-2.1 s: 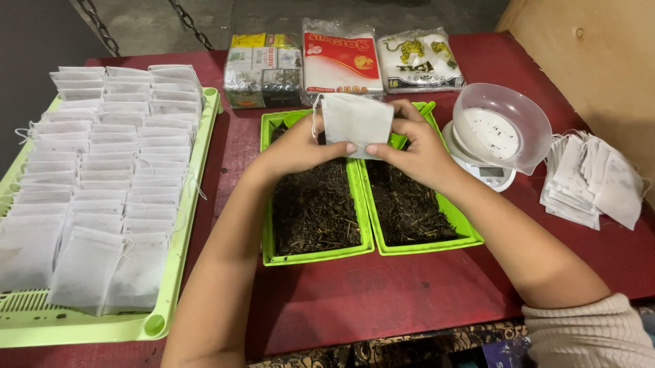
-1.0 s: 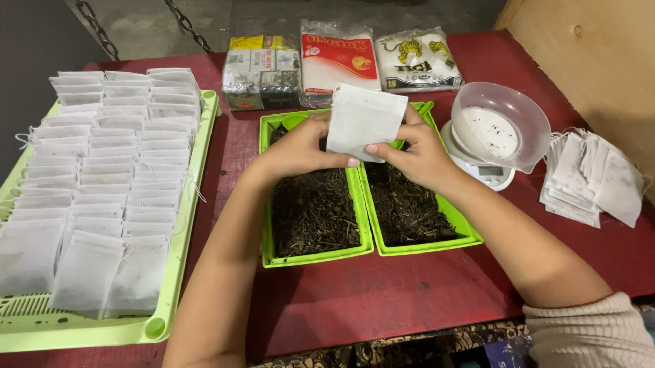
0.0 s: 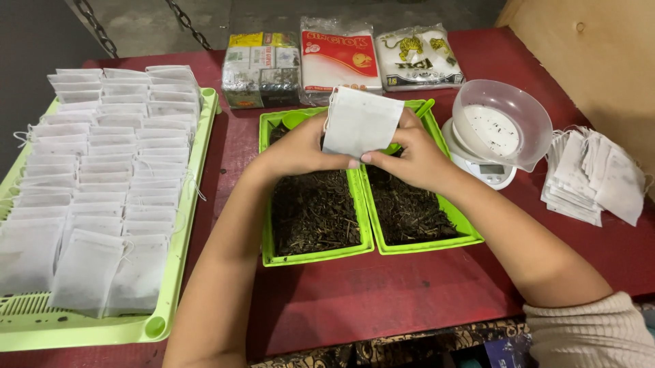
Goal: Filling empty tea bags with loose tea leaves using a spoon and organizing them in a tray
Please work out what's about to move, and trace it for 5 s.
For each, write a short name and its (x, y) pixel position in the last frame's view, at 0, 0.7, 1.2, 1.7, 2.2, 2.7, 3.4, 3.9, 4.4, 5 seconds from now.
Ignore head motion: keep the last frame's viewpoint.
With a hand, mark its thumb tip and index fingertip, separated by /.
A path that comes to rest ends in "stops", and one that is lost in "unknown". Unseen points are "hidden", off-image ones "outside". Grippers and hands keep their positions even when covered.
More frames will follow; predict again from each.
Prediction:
white drawstring tea bag: (361, 124) (356, 114) (352, 120) (359, 125) (363, 122) (363, 123) (446, 89) (504, 107) (487, 114) (486, 116)
left hand: (355, 170)/(363, 137) (357, 156)/(357, 127) (353, 169)/(359, 132) (353, 167)/(358, 142) (357, 155)/(359, 140) (351, 138)/(352, 135) (312, 102)/(315, 108) (269, 101)/(279, 105) (293, 117)/(295, 112) (296, 122)/(296, 115)
right hand: (367, 158)/(366, 147) (370, 144)/(380, 139) (370, 147)/(376, 136) (365, 159)/(368, 137) (369, 153)/(369, 136) (370, 150)/(370, 138) (462, 95)/(466, 99) (524, 102)/(516, 99) (510, 102)/(515, 108) (537, 94)/(538, 85)

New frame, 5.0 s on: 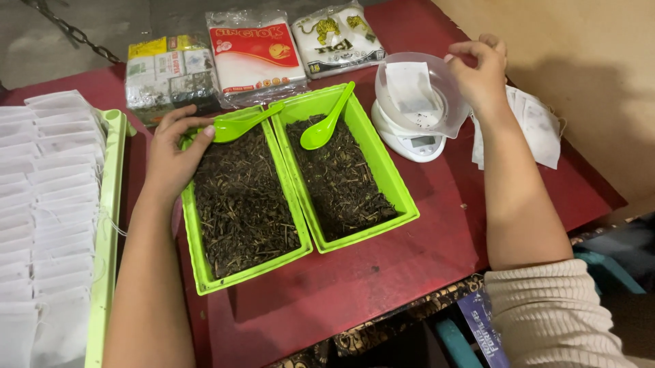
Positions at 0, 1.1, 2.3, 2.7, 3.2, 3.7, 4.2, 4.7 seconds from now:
white drawstring tea bag: (410, 88) (410, 88) (410, 88) (410, 88) (409, 87) (413, 90) (377, 76) (242, 140)
left hand: (212, 131)/(212, 123) (212, 134)/(211, 127) (214, 135)/(212, 128) (215, 134)/(212, 127) (213, 134)/(213, 127) (213, 133)/(210, 127) (210, 103)/(215, 82) (220, 115)/(228, 114)
right hand: (451, 57)/(450, 49) (438, 67)/(437, 60) (453, 61)/(449, 54) (451, 62)/(447, 55) (411, 69)/(405, 56) (403, 70)/(403, 70) (376, 61)/(380, 59) (236, 123)/(230, 90)

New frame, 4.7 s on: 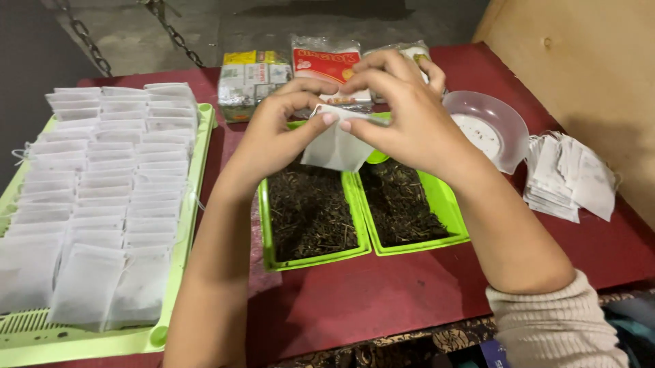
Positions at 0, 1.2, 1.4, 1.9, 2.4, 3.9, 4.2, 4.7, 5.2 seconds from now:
white drawstring tea bag: (338, 140) (209, 220) (158, 241) (31, 271) (12, 284) (37, 274) (38, 280) (42, 292) (42, 292)
left hand: (334, 115)/(337, 116) (202, 225)/(202, 218) (146, 248)/(150, 241) outside/(16, 269) outside (52, 295)/outside (79, 252)/(35, 236) (315, 259)/(290, 203) (386, 268)/(363, 205)
right hand: (343, 124)/(343, 97) (231, 225)/(231, 214) (212, 246)/(215, 235) (250, 275)/(236, 261) (297, 244)/(281, 233) (274, 293)/(246, 251) (274, 295)/(250, 252) (325, 258)/(306, 211) (579, 170)/(563, 162)

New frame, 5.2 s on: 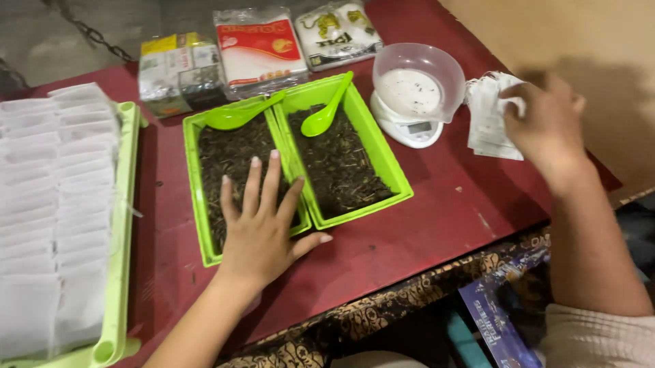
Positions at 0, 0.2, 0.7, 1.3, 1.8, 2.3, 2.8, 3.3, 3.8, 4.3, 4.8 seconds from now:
white drawstring tea bag: (522, 120) (536, 117) (537, 121) (277, 144) (192, 169) (198, 179) (241, 179) (223, 141) (204, 123) (181, 112) (190, 128)
left hand: (332, 238)/(300, 180) (333, 238)/(300, 180) (335, 239)/(303, 182) (288, 166)/(296, 141) (247, 154)/(239, 155) (242, 163)/(246, 143) (262, 166)/(252, 169) (246, 124)/(244, 117) (225, 128)/(230, 122) (212, 122)/(218, 119) (218, 121)/(230, 119)
right hand: (513, 107)/(499, 101) (527, 113)/(540, 104) (533, 121)/(539, 115) (296, 155)/(311, 157) (244, 145)/(235, 137) (252, 158)/(258, 151) (278, 153)/(285, 146) (286, 124)/(274, 115) (272, 115)/(269, 111) (249, 87)/(246, 96) (269, 126)/(265, 121)

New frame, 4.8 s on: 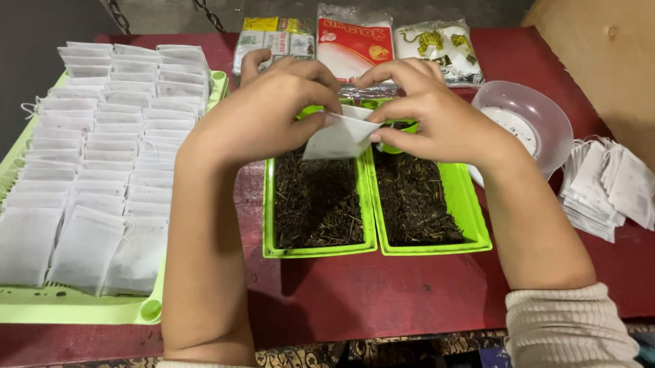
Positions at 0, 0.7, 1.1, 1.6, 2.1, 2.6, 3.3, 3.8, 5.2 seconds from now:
white drawstring tea bag: (340, 135) (369, 120) (372, 109) (371, 101) (362, 105) (369, 103) (375, 101) (373, 103) (333, 113)
green plastic spoon: (394, 141) (394, 141) (394, 141) (394, 141) (394, 141) (394, 141) (394, 141) (394, 141) (409, 133)
left hand: (325, 121)/(336, 121) (362, 112)/(380, 91) (364, 144)/(387, 52) (353, 146)/(370, 70) (384, 139)/(373, 29) (372, 130)/(383, 39) (388, 140)/(383, 33) (387, 135)/(383, 72) (351, 119)/(354, 86)
right hand: (372, 139)/(369, 132) (395, 124)/(408, 119) (405, 111)/(410, 111) (408, 108)/(418, 112) (379, 114)/(392, 110) (367, 126)/(371, 121) (380, 110)/(383, 84) (382, 108)/(385, 104) (440, 126)/(423, 115)

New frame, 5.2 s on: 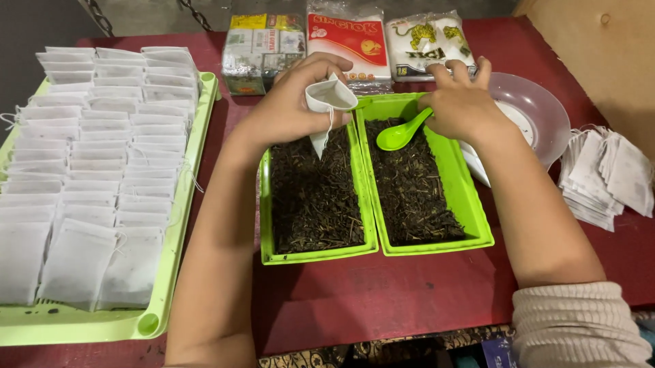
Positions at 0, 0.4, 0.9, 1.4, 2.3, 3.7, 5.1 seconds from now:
white drawstring tea bag: (326, 112) (318, 110) (321, 112) (323, 113) (312, 108) (264, 164) (290, 167)
green plastic spoon: (405, 130) (406, 133) (401, 112) (425, 159) (433, 127) (346, 145) (340, 116)
left hand: (346, 118)/(348, 84) (339, 113)/(330, 90) (343, 117)/(341, 87) (344, 120)/(346, 85) (333, 112)/(328, 84) (287, 155)/(259, 145) (321, 172)/(290, 138)
right hand: (436, 121)/(418, 110) (419, 132)/(424, 117) (402, 97)/(422, 98) (424, 143)/(418, 138) (431, 109)/(449, 107) (361, 141)/(357, 133) (372, 87)/(375, 91)

